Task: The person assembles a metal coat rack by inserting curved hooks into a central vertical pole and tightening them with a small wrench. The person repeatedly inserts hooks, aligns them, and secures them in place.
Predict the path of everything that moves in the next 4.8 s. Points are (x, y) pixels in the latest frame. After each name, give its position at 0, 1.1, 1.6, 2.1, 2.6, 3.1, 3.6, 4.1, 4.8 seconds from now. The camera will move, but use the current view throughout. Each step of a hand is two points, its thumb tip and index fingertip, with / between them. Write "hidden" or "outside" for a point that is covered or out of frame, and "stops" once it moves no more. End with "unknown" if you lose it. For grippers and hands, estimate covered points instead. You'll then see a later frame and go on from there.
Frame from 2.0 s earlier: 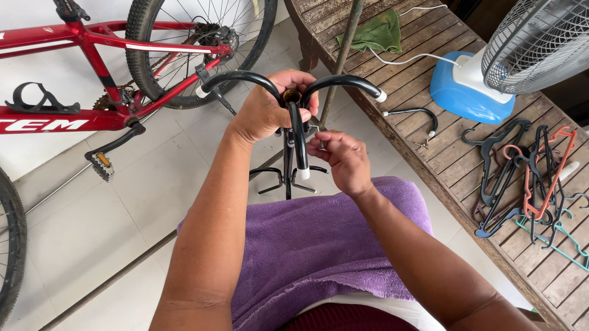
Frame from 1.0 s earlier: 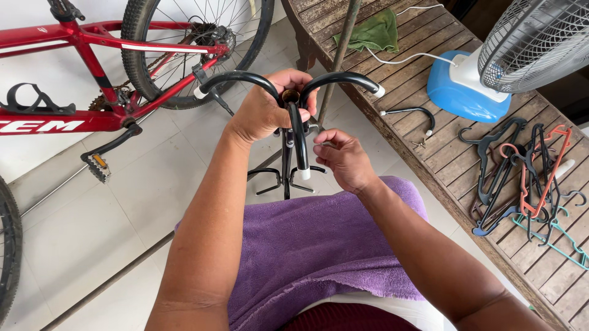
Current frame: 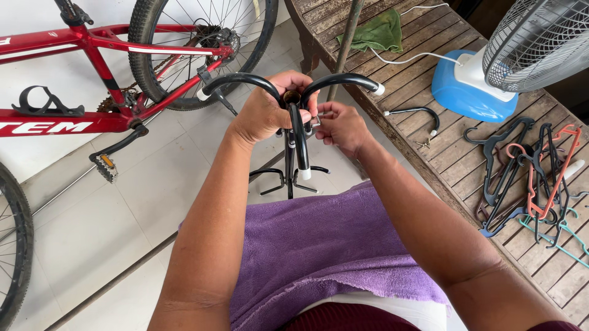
curved black hook with white tip: (341, 78) (339, 78) (341, 79) (352, 74) (361, 88) (364, 84) (360, 76) (425, 126) (435, 124)
small silver hex wrench: (318, 120) (324, 138) (314, 133) hidden hidden hidden hidden hidden (433, 144)
left hand: (307, 117)/(313, 94) (309, 119)/(316, 93) (309, 121)/(323, 84) (294, 174)/(286, 169) (360, 154)/(363, 153) (339, 138)/(357, 142) (330, 133)/(344, 148) (385, 148)/(383, 146) (407, 127)/(404, 125)
right hand: (316, 123)/(314, 114) (319, 148)/(318, 141) (305, 137)/(306, 134) (331, 150)/(337, 154) (362, 158)/(360, 156) (351, 158)/(353, 164) (385, 144)/(384, 143) (434, 149)/(433, 149) (432, 147)/(441, 141)

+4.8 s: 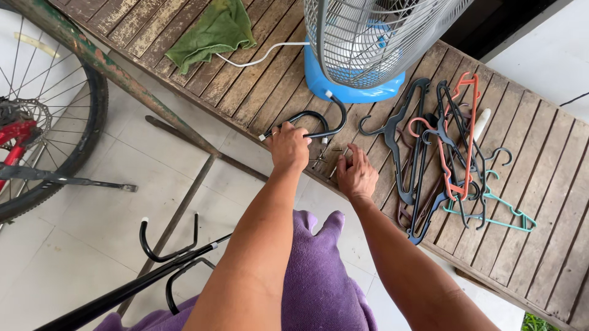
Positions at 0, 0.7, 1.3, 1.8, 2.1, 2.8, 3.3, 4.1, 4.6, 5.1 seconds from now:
black metal coat rack: (120, 294) (120, 294) (120, 294) (105, 288) (127, 278) (83, 295) (90, 290) (74, 290) (69, 295) (94, 282)
curved black hook with white tip: (339, 125) (342, 140) stops
small silver hex wrench: (342, 152) (344, 159) (333, 162) (150, 262) (147, 285) (149, 323) (121, 322) (64, 319) (59, 316) (119, 301)
left hand: (308, 139)/(306, 137) (239, 296)/(240, 282) outside outside/(71, 303) (77, 314)/(78, 281) outside (80, 320)/outside (84, 318)/(34, 293) (76, 328)/(40, 308) (99, 311)/(64, 295)
right hand: (343, 156)/(350, 145) (349, 156)/(360, 138) (334, 150)/(329, 145) (146, 267)/(135, 250) (151, 287)/(147, 287) (120, 311)/(115, 310) outside/(80, 318) (69, 319)/(68, 309) (56, 319)/(61, 314) (92, 287)/(97, 303)

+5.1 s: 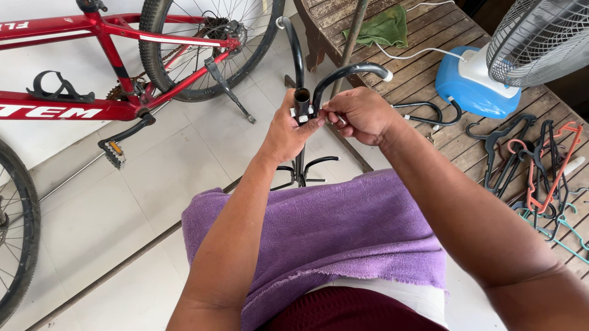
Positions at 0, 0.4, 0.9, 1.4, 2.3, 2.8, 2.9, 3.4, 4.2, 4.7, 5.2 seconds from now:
small silver hex wrench: (338, 119) (343, 128) (342, 126) (340, 113) (334, 109) (340, 115) (341, 120) (333, 108) (340, 119) (335, 103) (339, 119)
right hand: (328, 105)/(328, 114) (334, 109)/(333, 117) (335, 107)/(336, 118) (337, 122)/(329, 124) (338, 98)/(336, 102) (340, 131)/(340, 131) (339, 138)/(347, 131) (333, 105)/(328, 106) (333, 138)/(342, 125) (344, 101)/(333, 96) (352, 126)/(336, 128)

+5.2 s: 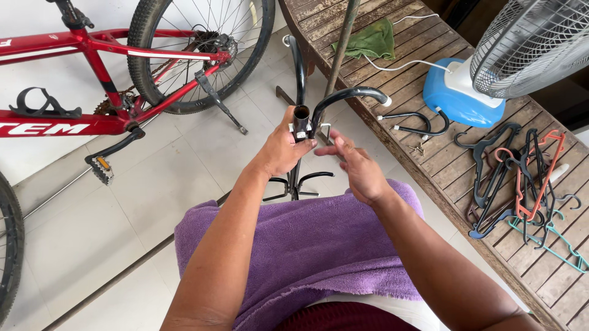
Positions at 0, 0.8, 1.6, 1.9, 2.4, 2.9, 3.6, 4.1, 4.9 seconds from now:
black metal coat rack: (300, 131) (300, 133) (299, 131) (300, 130) (302, 131) (301, 129) (299, 131) (315, 128) (309, 122)
small silver hex wrench: (329, 131) (327, 123) (324, 123) (326, 118) (327, 126) (333, 120) (339, 113) (422, 135) (436, 149)
left hand: (315, 142)/(303, 114) (316, 142)/(305, 115) (315, 141)/(304, 115) (315, 140)/(305, 115) (316, 141)/(306, 114) (313, 140)/(304, 114) (316, 142)/(307, 116) (329, 136)/(321, 120) (328, 130)/(319, 112)
right hand: (341, 139)/(326, 140) (331, 112)/(327, 117) (336, 121)/(323, 128) (330, 109)/(326, 111) (335, 126)/(333, 124) (359, 118)/(353, 117) (323, 120)/(322, 123) (409, 133)/(409, 136) (445, 156)/(439, 154)

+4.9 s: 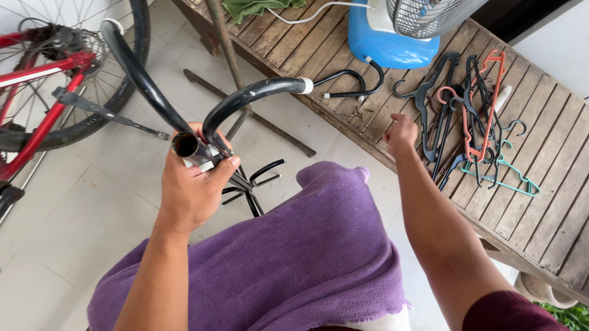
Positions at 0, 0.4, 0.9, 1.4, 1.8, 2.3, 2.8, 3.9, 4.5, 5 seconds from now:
black metal coat rack: (207, 158) (196, 171) (194, 175) (193, 172) (195, 168) (195, 168) (194, 166) (190, 177) (183, 216) (184, 218)
small silver hex wrench: (386, 118) (396, 124) (245, 129) (221, 137) (219, 141) (226, 134) (219, 142) (215, 150) stops
left hand: (237, 159)/(217, 140) (225, 170)/(203, 157) (220, 177)/(196, 162) (217, 176)/(192, 150) (217, 174)/(193, 148) (216, 173)/(190, 147) (214, 174)/(189, 145) (220, 178)/(193, 159) (193, 148)/(158, 133) (185, 145)/(151, 141)
right hand: (399, 116)/(392, 115) (392, 123)/(387, 124) (250, 147)/(247, 138) (226, 152)/(222, 143) (220, 150)/(216, 141) (231, 147)/(230, 141) (220, 158)/(220, 150) (224, 141)/(218, 160) (202, 133)/(197, 147) (213, 163)/(216, 177)

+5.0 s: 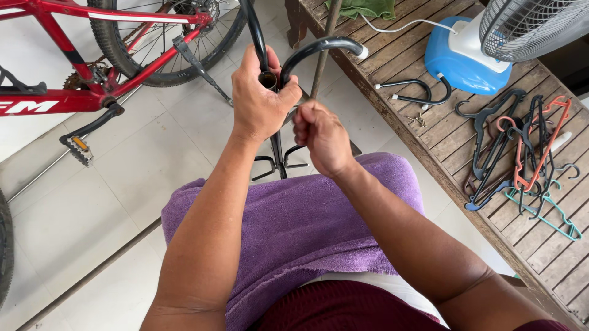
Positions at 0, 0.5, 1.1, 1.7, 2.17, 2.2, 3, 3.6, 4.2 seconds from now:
black metal coat rack: (275, 138) (274, 138) (269, 141) (268, 142) stops
small silver hex wrench: (298, 104) (291, 112) (299, 96) (290, 112) (295, 117) (298, 121) (298, 121) (300, 109) (300, 121)
left hand: (296, 79)/(276, 67) (292, 86)/(273, 76) (291, 83)/(271, 73) (289, 87)/(270, 77) stops
right hand: (305, 104)/(304, 116) (292, 115)/(297, 121) (306, 91)/(298, 108) (290, 109)/(288, 116) (307, 119)/(297, 125) (302, 127)/(296, 130) (311, 123)/(299, 132) (330, 89)/(304, 87) (339, 93)/(297, 122)

